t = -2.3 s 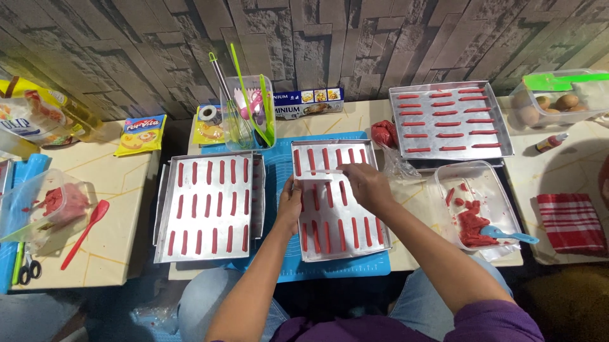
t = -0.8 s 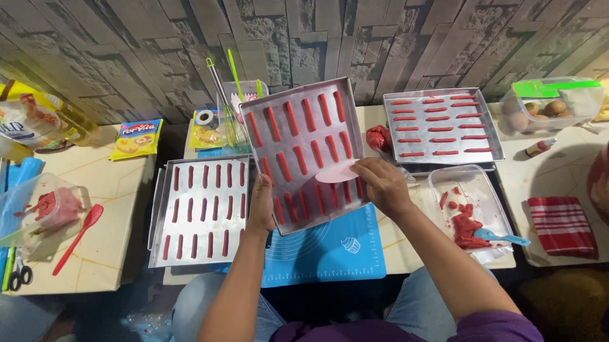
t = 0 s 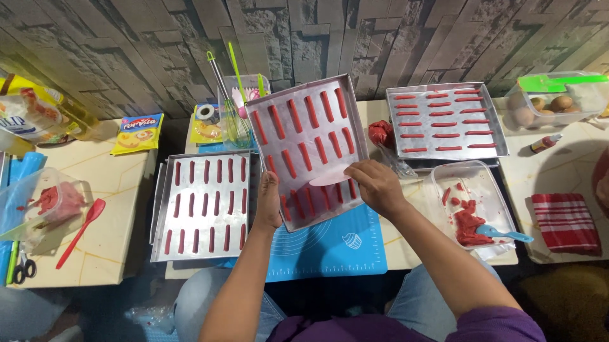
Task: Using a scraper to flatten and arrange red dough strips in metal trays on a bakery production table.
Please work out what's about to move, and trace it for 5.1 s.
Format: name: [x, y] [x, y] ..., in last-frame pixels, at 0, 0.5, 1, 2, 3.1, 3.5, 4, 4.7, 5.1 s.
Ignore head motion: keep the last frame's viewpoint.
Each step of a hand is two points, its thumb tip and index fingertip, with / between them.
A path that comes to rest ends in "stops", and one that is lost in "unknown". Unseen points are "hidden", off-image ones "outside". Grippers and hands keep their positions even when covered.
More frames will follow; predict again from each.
metal tray of red dough strips: [309, 152] [319, 159] [325, 162] [292, 147] [330, 167] [332, 170] [324, 166] [303, 159] [304, 158]
pink plastic dough scraper: [332, 177] [325, 184] [318, 188] [350, 178] [305, 191] [307, 188] [302, 199] [322, 175] [328, 177]
left hand: [271, 169]/[277, 156] [280, 172]/[291, 157] [282, 174]/[292, 159] [248, 164]/[271, 153] [266, 170]/[291, 161] [262, 173]/[292, 161] [259, 174]/[291, 161] [254, 162]/[281, 156] [252, 162]/[280, 158]
right hand: [356, 173]/[342, 171] [348, 181]/[335, 180] [338, 189]/[329, 185] [367, 171]/[352, 164] [321, 185]/[311, 187] [321, 184]/[312, 185] [313, 195]/[303, 195] [354, 170]/[333, 169] [355, 174]/[332, 174]

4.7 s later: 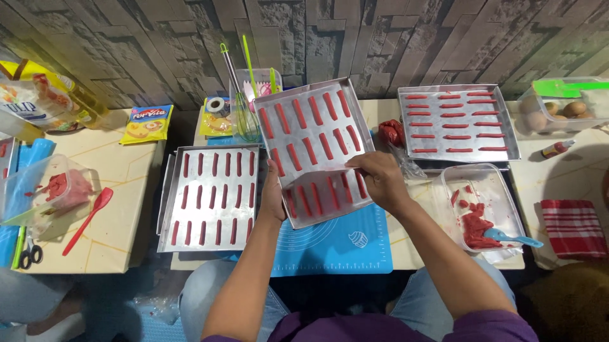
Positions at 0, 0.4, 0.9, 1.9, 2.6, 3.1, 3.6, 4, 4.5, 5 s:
metal tray of red dough strips: [317, 153] [318, 152] [318, 153] [313, 148] [312, 148] [289, 137] [294, 141] [294, 143] [296, 145] [304, 147]
pink plastic dough scraper: [335, 170] [341, 172] [339, 176] [353, 162] [348, 168] [342, 186] [342, 186] [340, 188] [333, 195] [324, 203]
left hand: [268, 155]/[295, 149] [267, 154]/[294, 151] [266, 155]/[292, 152] [262, 150]/[287, 146] [262, 151]/[285, 146] [234, 148]/[259, 143] [240, 151]/[267, 147] [241, 152]/[271, 147] [246, 153]/[271, 147] [251, 150]/[273, 146]
right hand: [367, 167]/[347, 165] [368, 170]/[345, 170] [364, 172]/[344, 171] [385, 163]/[355, 161] [374, 170]/[347, 164] [360, 179]/[344, 182] [355, 180]/[343, 182] [351, 183]/[342, 186] [342, 193]/[335, 194] [338, 195]/[327, 197]

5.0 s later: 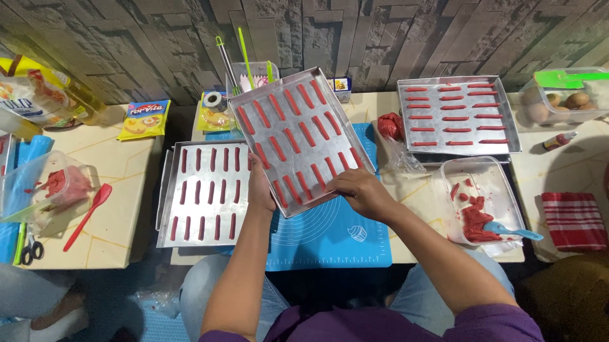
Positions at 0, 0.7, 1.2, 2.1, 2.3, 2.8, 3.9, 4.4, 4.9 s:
metal tray of red dough strips: [301, 142] [309, 146] [309, 148] [297, 133] [306, 136] [347, 135] [457, 109] [452, 112] [453, 114]
pink plastic dough scraper: [322, 198] [312, 207] [313, 200] [352, 217] stops
left hand: [247, 145]/[270, 141] [257, 144]/[276, 143] [261, 147]/[283, 145] [240, 147]/[265, 147] [253, 141]/[278, 142] [267, 153]/[287, 141] [264, 158]/[272, 152] stops
right hand: [336, 190]/[325, 192] [329, 200]/[316, 202] [336, 197]/[322, 195] [390, 143]/[375, 138] [383, 143]/[371, 139] [415, 131]/[409, 132] [524, 129]/[511, 132] [524, 126]/[511, 125] [526, 126]/[525, 126]

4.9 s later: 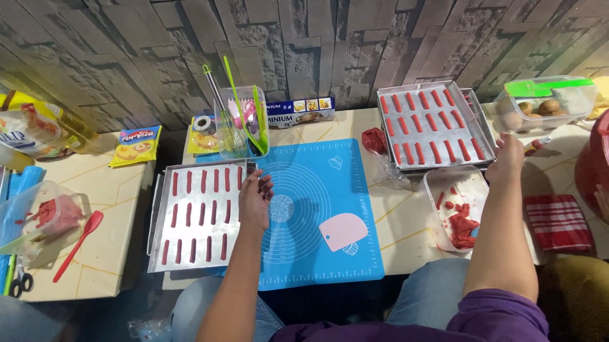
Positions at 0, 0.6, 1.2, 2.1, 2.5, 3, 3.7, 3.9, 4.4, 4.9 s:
pink plastic dough scraper: [344, 231] [344, 231] [344, 231] [344, 231] [336, 230] [336, 230] [338, 233] [339, 232] [339, 234] [348, 168]
metal tray of red dough strips: [200, 216] [200, 216] [200, 216] [200, 216] [201, 213] [204, 212] [208, 185] [260, 176] [277, 167] [310, 185]
left hand: [255, 176]/[262, 171] [256, 176]/[261, 170] [260, 177]/[261, 169] [149, 191]/[144, 182] [161, 201]/[154, 195] [157, 199]/[159, 202] [146, 180]/[152, 176] [198, 172]/[199, 168] [231, 177]/[237, 169] [264, 177]/[268, 171]
right hand: [504, 135]/[503, 135] [494, 160]/[497, 148] [489, 152]/[487, 159] [369, 201]/[365, 187] [349, 239]/[336, 212] [349, 234]/[337, 214] [351, 245]/[339, 216] [350, 243]/[338, 213] [347, 237]/[339, 220] [363, 171]/[356, 167]

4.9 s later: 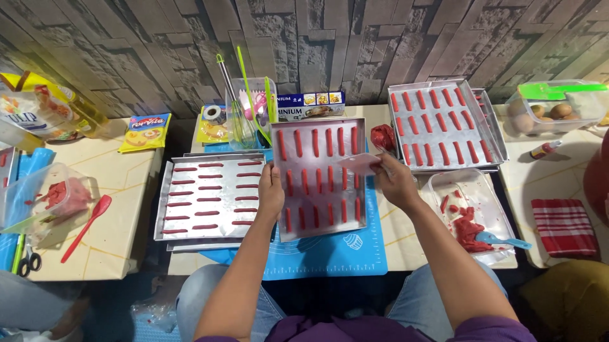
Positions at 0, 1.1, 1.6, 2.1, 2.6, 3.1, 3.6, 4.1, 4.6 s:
pink plastic dough scraper: [360, 163] [343, 164] [340, 168] [337, 170] [332, 167] [327, 173] [320, 177] [318, 178] [314, 194]
metal tray of red dough strips: [320, 180] [327, 183] [326, 183] [326, 183] [330, 183] [332, 184] [335, 184] [337, 184] [329, 183]
left hand: [274, 169]/[278, 163] [282, 173]/[284, 164] [283, 173]/[286, 164] [284, 174]/[285, 165] [289, 171]/[292, 162] [291, 174]/[294, 164] [292, 172]/[296, 163] [294, 172]/[298, 164] [286, 171]/[291, 163]
right hand: [374, 168]/[367, 163] [363, 166]/[353, 165] [357, 168]/[347, 168] [356, 170]/[345, 170] [352, 171]/[344, 168] [350, 175]/[339, 174] [345, 179]/[332, 178] [341, 181]/[328, 179] [338, 193]/[326, 192]

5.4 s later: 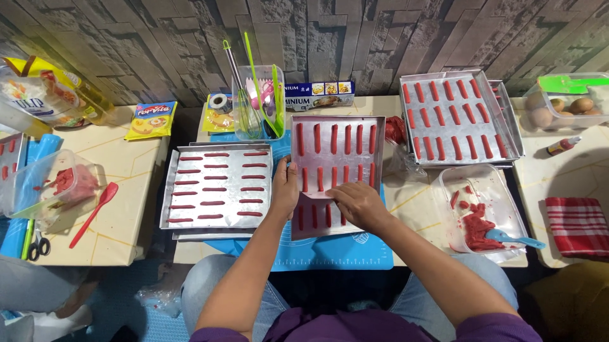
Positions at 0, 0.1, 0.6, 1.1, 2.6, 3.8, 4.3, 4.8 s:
pink plastic dough scraper: [318, 195] [318, 194] [328, 189] [332, 188] [373, 147] [351, 163] stops
metal tray of red dough strips: [335, 177] [334, 176] [323, 173] [323, 173] [326, 176] [330, 177] stops
left hand: [291, 162]/[296, 155] [291, 162]/[295, 156] [279, 161]/[285, 154] [276, 161]/[282, 155] [280, 162]/[286, 154] [286, 167]/[286, 154] [286, 165]/[284, 146] [289, 166]/[286, 147]
right hand: [336, 198]/[329, 195] [337, 198]/[330, 196] [345, 194]/[336, 190] [349, 192]/[342, 188] [383, 158]/[381, 141] [374, 168]/[361, 164] stops

